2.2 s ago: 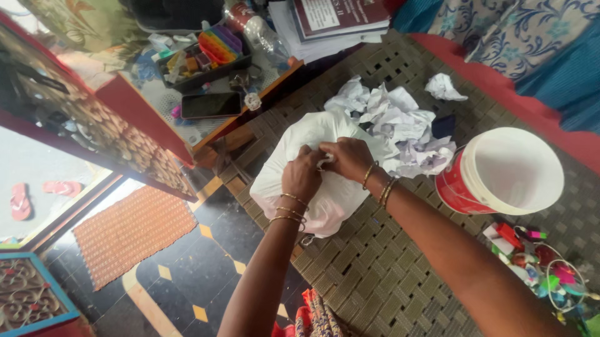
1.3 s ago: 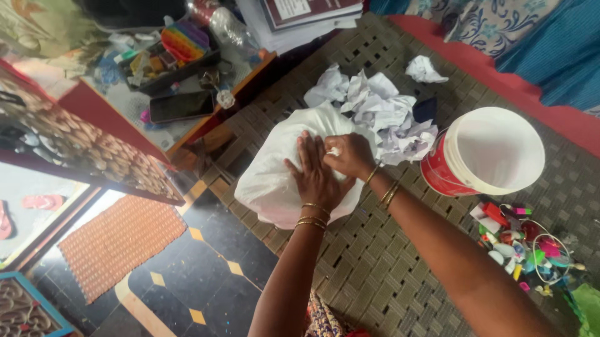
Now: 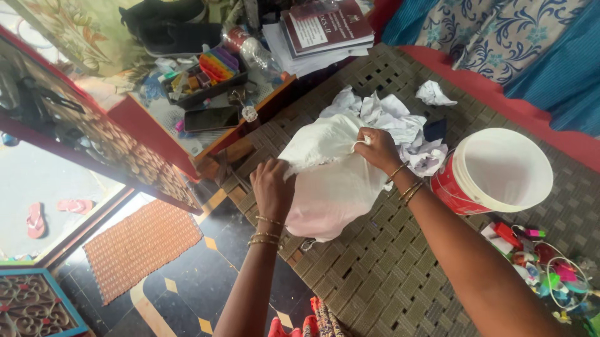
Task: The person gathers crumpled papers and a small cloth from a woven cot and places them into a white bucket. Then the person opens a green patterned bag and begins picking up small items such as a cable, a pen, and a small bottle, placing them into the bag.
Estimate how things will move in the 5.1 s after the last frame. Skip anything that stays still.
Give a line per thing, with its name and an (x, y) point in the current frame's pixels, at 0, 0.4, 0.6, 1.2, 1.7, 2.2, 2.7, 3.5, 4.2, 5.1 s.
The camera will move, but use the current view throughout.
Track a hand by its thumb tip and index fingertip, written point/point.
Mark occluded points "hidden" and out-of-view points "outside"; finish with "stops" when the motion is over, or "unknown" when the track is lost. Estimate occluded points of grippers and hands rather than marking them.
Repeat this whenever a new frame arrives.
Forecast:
white plastic bag: (330, 176) (311, 187) (312, 189) (290, 182) (265, 158) (254, 156) (250, 156) (257, 165) (221, 210) (240, 202)
left hand: (293, 176)/(287, 168) (278, 163)/(289, 157) (287, 167)/(283, 162) (270, 155)/(263, 149) (235, 130)/(229, 127) (253, 144)/(236, 115) (246, 153)/(226, 123) (223, 140)/(211, 109) (181, 150)/(182, 146) (235, 192)/(237, 185)
right hand: (358, 146)/(363, 143) (342, 142)/(337, 138) (335, 145)/(326, 142) (312, 130)/(303, 131) (268, 131)/(261, 119) (263, 122)/(242, 98) (278, 150)/(266, 128) (257, 142)/(246, 95) (200, 186)/(209, 182) (235, 220)/(235, 217)

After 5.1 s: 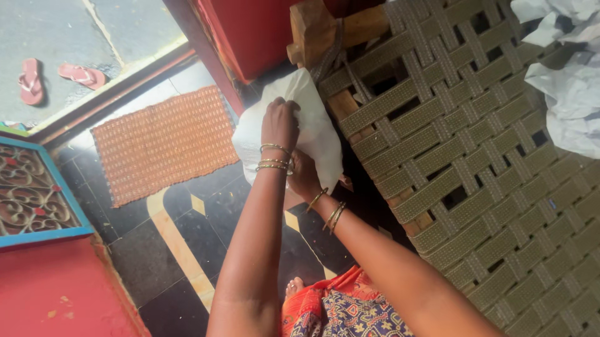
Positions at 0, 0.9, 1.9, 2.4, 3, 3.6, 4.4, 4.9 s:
white plastic bag: (292, 131) (271, 147) (257, 124) stops
white and red bucket: outside outside outside outside outside outside (587, 167) (533, 157)
left hand: (291, 119)/(296, 111) (290, 177)/(264, 148) (304, 164)/(284, 144) (455, 218)/(454, 197) (444, 207)/(455, 204) (456, 167)/(458, 165) (427, 115)/(452, 67) (357, 123)/(368, 92)
right hand: (284, 160)/(284, 155) (296, 146)/(278, 118) (361, 174)/(359, 157) outside outside (595, 250)/outside (432, 211)/(423, 202) (476, 194)/(482, 181)

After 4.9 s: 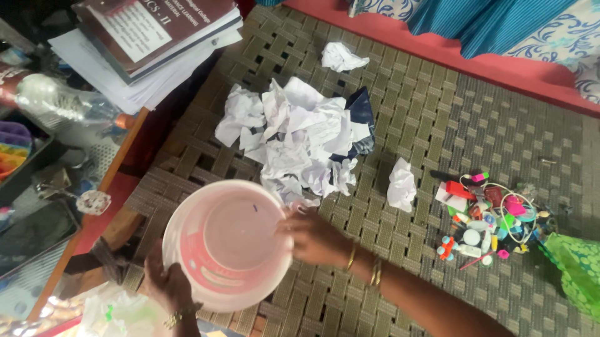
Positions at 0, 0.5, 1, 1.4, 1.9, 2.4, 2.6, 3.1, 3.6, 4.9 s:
white and red bucket: (229, 245) (211, 237) (219, 222) (212, 224) (195, 207) stops
bunch of large crumpled papers: (311, 114) (311, 114) (312, 108) (323, 127) (322, 115) (307, 132) (229, 171) (198, 202) (216, 201) (216, 201)
single crumpled white paper: (401, 184) (401, 184) (401, 184) (401, 184) (401, 184) (401, 184) (401, 184) (401, 184) (401, 184) (399, 164)
left hand: (173, 268)/(158, 243) (172, 265)/(150, 245) (168, 225)/(152, 222) (169, 220)/(144, 201) (235, 176)/(195, 153) (319, 163)/(297, 129) (249, 208)/(220, 179) (221, 219)/(200, 199) (211, 212)/(198, 201) (307, 181)/(298, 149)
right hand: (282, 250)/(275, 240) (324, 139)/(326, 96) (328, 137)/(318, 116) (347, 138)/(351, 125) (357, 137)/(354, 123) (329, 144)/(331, 126) (256, 188)/(261, 161) (231, 223)/(214, 185) (257, 176)/(252, 174) (388, 177)/(416, 149)

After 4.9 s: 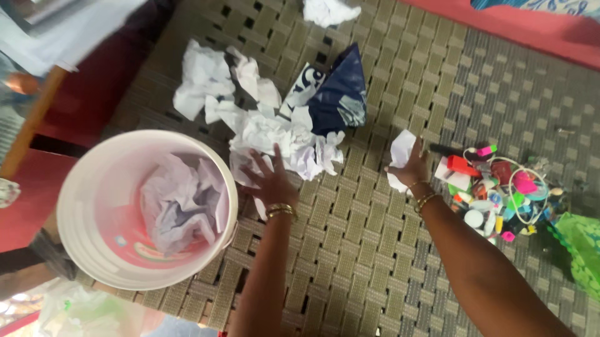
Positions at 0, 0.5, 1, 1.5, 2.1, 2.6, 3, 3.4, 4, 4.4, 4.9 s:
bunch of crumpled white papers: (283, 142) (290, 133) (278, 137) (284, 131) (277, 160) (134, 264) (160, 223) (173, 228) (206, 178) (215, 190) (185, 198)
single crumpled white paper: (401, 157) (357, 157) (310, 154) (294, 154) (305, 179) (165, 332) hidden hidden hidden hidden hidden
left hand: (287, 183)/(275, 143) (264, 170)/(263, 139) (272, 176)/(262, 142) (279, 173)/(277, 152) (280, 213)/(277, 176) (190, 329)/(140, 290) (174, 254)/(161, 232) (181, 278)/(118, 234) (220, 211)/(210, 187) (223, 196)/(213, 193) (201, 237)/(188, 213)
right hand: (387, 170)/(422, 137) (355, 166)/(367, 150) (304, 166)/(319, 129) (298, 168)/(298, 137) (300, 188)/(307, 166) (199, 283)/(171, 261) (186, 262)/(163, 223) (213, 267)/(165, 209) (223, 206)/(199, 186) (221, 219)/(207, 190) (200, 230)/(194, 219)

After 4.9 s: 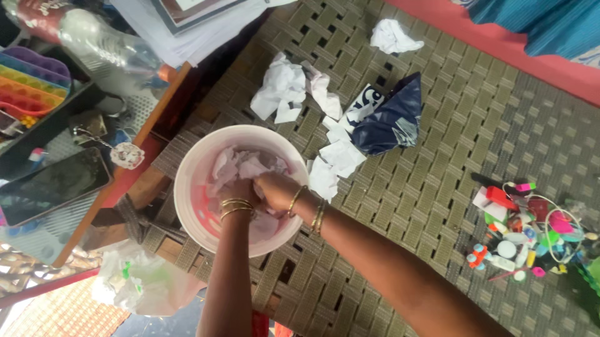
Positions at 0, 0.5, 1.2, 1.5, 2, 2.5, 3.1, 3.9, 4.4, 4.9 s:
bunch of crumpled white papers: (246, 173) (234, 178) stops
dark navy cloth: (392, 118) (392, 118) (396, 98) (391, 110) (389, 148) (379, 140) (253, 195) (273, 169) (270, 169) (261, 175)
white paper scraps: (336, 161) (336, 161) (347, 138) (346, 136) (350, 152) (328, 154) hidden hidden hidden hidden
left hand: (261, 205)/(252, 184) (360, 167)/(366, 155) (358, 157)/(343, 128) (345, 151)/(340, 137) (347, 166)/(349, 158) (325, 187)/(322, 178) (237, 223)/(213, 196) (288, 222)/(260, 178) (287, 221)/(258, 178) (277, 216)/(271, 202)
right hand: (263, 198)/(258, 188) (377, 108)/(374, 96) (387, 122)/(428, 82) (383, 133)/(413, 102) (386, 165)/(398, 151) (379, 174)/(383, 153) (276, 209)/(264, 165) (282, 212)/(262, 178) (282, 216)/(258, 178) (267, 190)/(252, 171)

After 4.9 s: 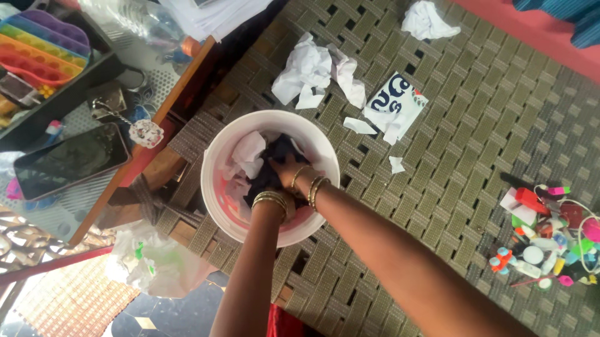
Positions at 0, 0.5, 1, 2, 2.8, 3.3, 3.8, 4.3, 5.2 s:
dark navy cloth: (277, 164) (275, 166) (280, 193) stops
folded white paper with dark lettering: (395, 106) (395, 106) (409, 100) (406, 112) (405, 158) (318, 175) (292, 197) (283, 178) (280, 192)
left hand: (290, 208)/(285, 193) (294, 186)/(291, 185) (401, 142)/(378, 109) (392, 138)/(406, 113) (372, 188)/(383, 173) (267, 228)/(254, 204) (268, 214)/(238, 182) (261, 196)/(255, 192) (308, 221)/(292, 188)
right hand: (282, 181)/(268, 159) (290, 165)/(281, 159) (411, 118)/(416, 96) (419, 120)/(419, 112) (426, 167)/(424, 156) (343, 188)/(341, 175) (319, 211)/(313, 198) (312, 191)/(310, 174) (302, 218)/(302, 216)

